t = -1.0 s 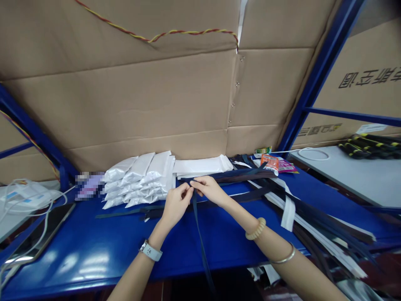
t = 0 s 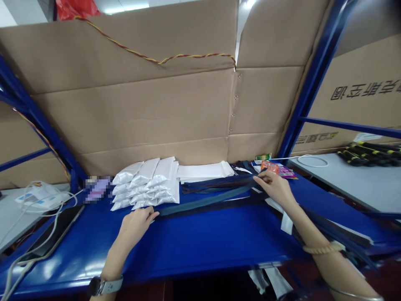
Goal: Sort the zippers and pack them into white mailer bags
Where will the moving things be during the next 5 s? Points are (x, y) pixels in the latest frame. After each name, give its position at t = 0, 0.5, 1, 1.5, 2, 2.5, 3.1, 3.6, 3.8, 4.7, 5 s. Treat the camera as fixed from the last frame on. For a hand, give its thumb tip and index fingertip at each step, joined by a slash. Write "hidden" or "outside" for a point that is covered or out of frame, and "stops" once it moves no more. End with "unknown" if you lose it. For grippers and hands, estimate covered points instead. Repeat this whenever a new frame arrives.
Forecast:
dark brown zipper: (210, 189) (210, 189) (217, 187) (223, 185) (230, 183) (228, 184) (208, 174) (180, 170) (185, 172) (198, 187) (199, 186)
left hand: (156, 212)/(150, 219) (269, 252)/(293, 251) (224, 205)/(236, 195) (214, 197)/(216, 185) (193, 181)/(194, 184) (195, 181)/(194, 186) (186, 174)/(187, 182) (131, 166)/(135, 177) (151, 166)/(154, 176) (202, 184)/(201, 188) (201, 185)/(201, 189)
right hand: (255, 178)/(260, 180) (199, 172)/(199, 167) (196, 186)/(193, 184) unknown

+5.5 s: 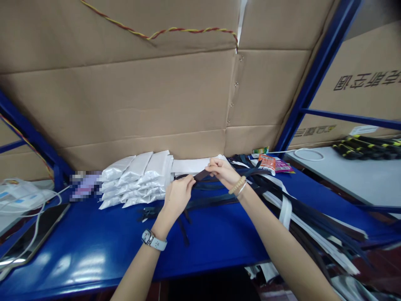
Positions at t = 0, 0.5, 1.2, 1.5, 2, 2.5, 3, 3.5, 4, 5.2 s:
dark brown zipper: (197, 178) (204, 188) (201, 203) stops
teal zipper: hidden hidden (201, 187) (201, 187) (223, 177) (219, 177) (217, 177) (186, 161) (181, 177) (193, 186)
left hand: (193, 181)/(194, 185) (156, 205)/(156, 208) (161, 203)/(159, 205) (185, 188)/(189, 184) (188, 182)/(189, 184) (187, 180)/(188, 181) (188, 180)/(188, 181) (143, 163)/(144, 164) (142, 163)/(142, 159) (196, 184)/(195, 191)
right hand: (206, 170)/(218, 170) (249, 167)/(263, 169) (207, 185)/(207, 184) (197, 187)/(195, 187) (201, 180)/(200, 181) (192, 184)/(191, 184) (198, 178)/(198, 182) (229, 160)/(231, 165) (227, 164)/(229, 169) (197, 180)/(211, 182)

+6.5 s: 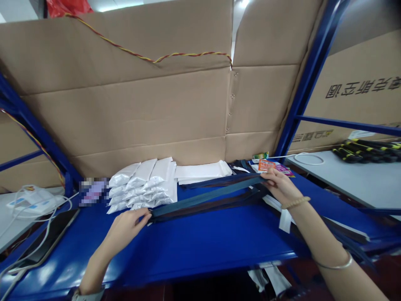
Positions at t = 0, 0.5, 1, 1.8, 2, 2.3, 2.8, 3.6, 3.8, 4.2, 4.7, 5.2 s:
navy blue zipper: hidden (218, 178) (218, 178) (220, 172) (216, 173) (212, 173) (206, 175) (198, 154) (198, 155) (210, 165) (198, 162) (199, 162)
left hand: (151, 215)/(150, 220) (169, 203)/(171, 201) (190, 186)/(191, 187) (194, 190)/(195, 183) (192, 186)/(193, 183) (194, 186)/(194, 185) (194, 187)/(195, 187) (154, 166)/(153, 165) (151, 165)/(150, 165) (190, 188)/(197, 188) (198, 190)/(201, 188) (203, 192)/(204, 190)
right hand: (262, 175)/(275, 179) (232, 175)/(233, 177) (201, 185)/(200, 185) (203, 180)/(204, 182) (204, 180)/(204, 179) (197, 187)/(197, 188) (196, 189)/(194, 190) (239, 160)/(241, 165) (243, 160)/(248, 165) (225, 168)/(233, 173) (203, 180)/(213, 188) (206, 176)/(214, 188)

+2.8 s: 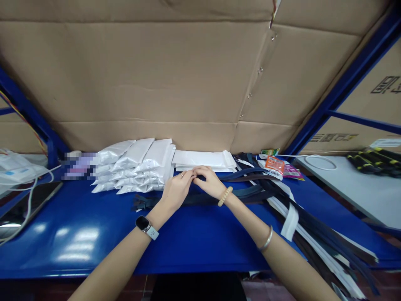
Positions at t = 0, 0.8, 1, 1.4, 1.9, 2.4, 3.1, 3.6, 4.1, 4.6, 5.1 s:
navy blue zipper: (222, 176) (207, 147) (205, 149) (219, 160) (206, 164) (204, 166) (198, 167) (207, 178) (224, 189) (230, 187) (210, 202)
left hand: (192, 178)/(193, 177) (145, 148)/(144, 145) (142, 145)/(141, 145) (187, 178)/(195, 179) (196, 182)/(200, 180) (202, 185)/(204, 182) (198, 181)/(198, 184) (210, 194)/(210, 194) (179, 189)/(180, 190) (150, 189)/(153, 186) (132, 201)/(134, 204)
right hand: (194, 179)/(191, 180) (248, 153)/(250, 159) (253, 153)/(258, 160) (231, 160)/(240, 167) (205, 172)/(215, 182) (210, 168)/(216, 182) (204, 174)/(210, 186) (218, 188)/(228, 203) (274, 183)/(280, 199) (315, 183)/(315, 196) (284, 186)/(284, 196)

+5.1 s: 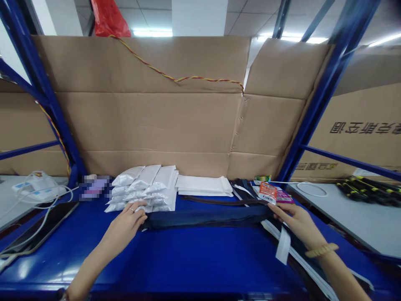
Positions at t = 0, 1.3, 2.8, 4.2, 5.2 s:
dark brown zipper: (219, 202) (233, 203) (209, 187) (198, 195) (217, 205)
left hand: (145, 215)/(145, 219) (188, 202)/(190, 198) (196, 188)/(195, 192) (202, 196)/(200, 198) (171, 211)/(171, 215)
right hand: (269, 207)/(273, 217) (206, 198)/(203, 200) (217, 187)/(220, 193) (203, 187)/(209, 198) (270, 195)/(284, 202)

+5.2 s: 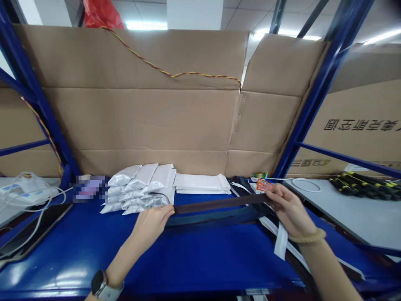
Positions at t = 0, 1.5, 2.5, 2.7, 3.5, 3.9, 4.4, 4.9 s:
bundle of dark zippers: hidden (197, 211) (193, 207) (194, 207) (207, 195) (224, 189) (233, 181) (207, 191)
white mailer bag: (202, 182) (202, 182) (202, 182) (202, 182) (202, 182) (202, 182) (202, 162) (171, 164)
left hand: (170, 211)/(170, 215) (198, 225)/(196, 209) (190, 193)/(193, 186) (188, 195)/(190, 188) (190, 193)/(185, 184) (193, 198)/(191, 193) (194, 197)/(194, 194) (192, 183)/(165, 167)
right hand: (269, 192)/(283, 199) (204, 219)/(201, 208) (190, 194)/(187, 189) (188, 197)/(185, 197) (206, 194)/(202, 193) (222, 190)/(225, 189) (229, 179)/(230, 178) (203, 195)/(199, 189)

